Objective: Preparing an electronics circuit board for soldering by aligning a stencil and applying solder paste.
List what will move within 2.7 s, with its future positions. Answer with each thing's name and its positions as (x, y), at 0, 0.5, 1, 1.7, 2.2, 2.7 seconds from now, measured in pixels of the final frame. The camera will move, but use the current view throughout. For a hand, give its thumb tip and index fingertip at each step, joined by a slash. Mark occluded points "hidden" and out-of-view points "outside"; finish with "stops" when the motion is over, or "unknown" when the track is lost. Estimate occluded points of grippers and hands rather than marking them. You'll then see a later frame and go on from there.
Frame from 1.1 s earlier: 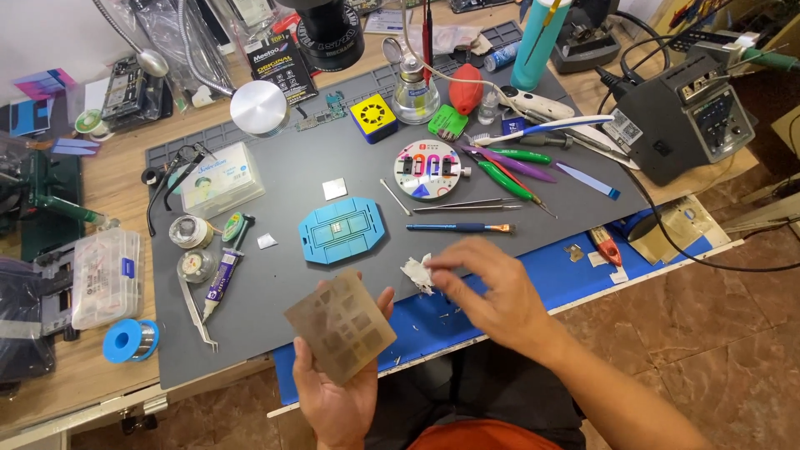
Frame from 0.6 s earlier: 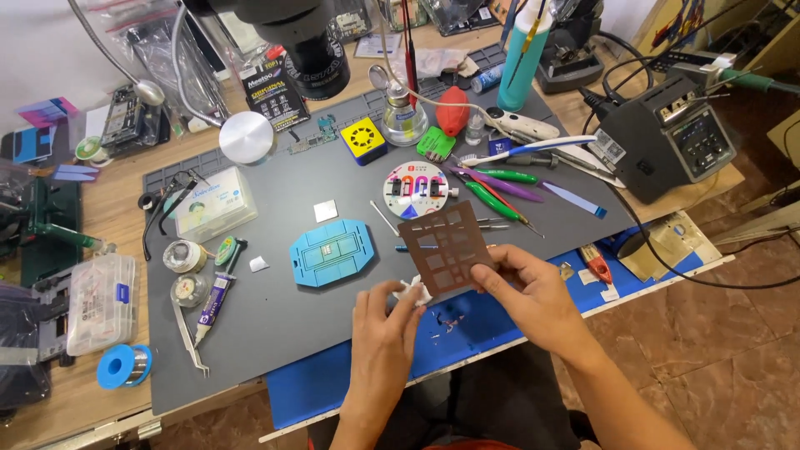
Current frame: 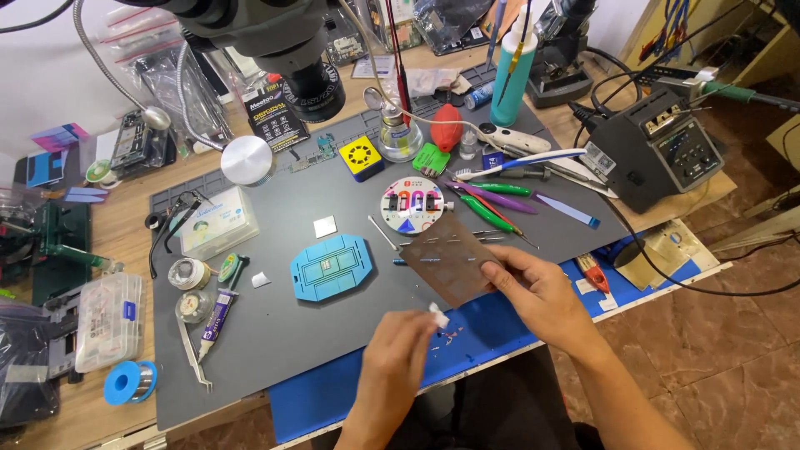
square metal solder stencil: (451, 259) (429, 308) (428, 305) (441, 279) (401, 273) (322, 331)
crumpled white tissue: (436, 316) (377, 287) (391, 300) (367, 280) (352, 281) (352, 281)
left hand: (431, 331)/(436, 318) (362, 302)/(374, 274) (394, 311)/(401, 312) (370, 297)/(365, 273) (297, 328)/(341, 349) (257, 327)/(332, 278)
right hand: (488, 268)/(473, 251) (462, 295)/(442, 278) (452, 289)/(435, 275) (470, 263)/(456, 251) (437, 279)/(429, 264) (400, 300)/(400, 295)

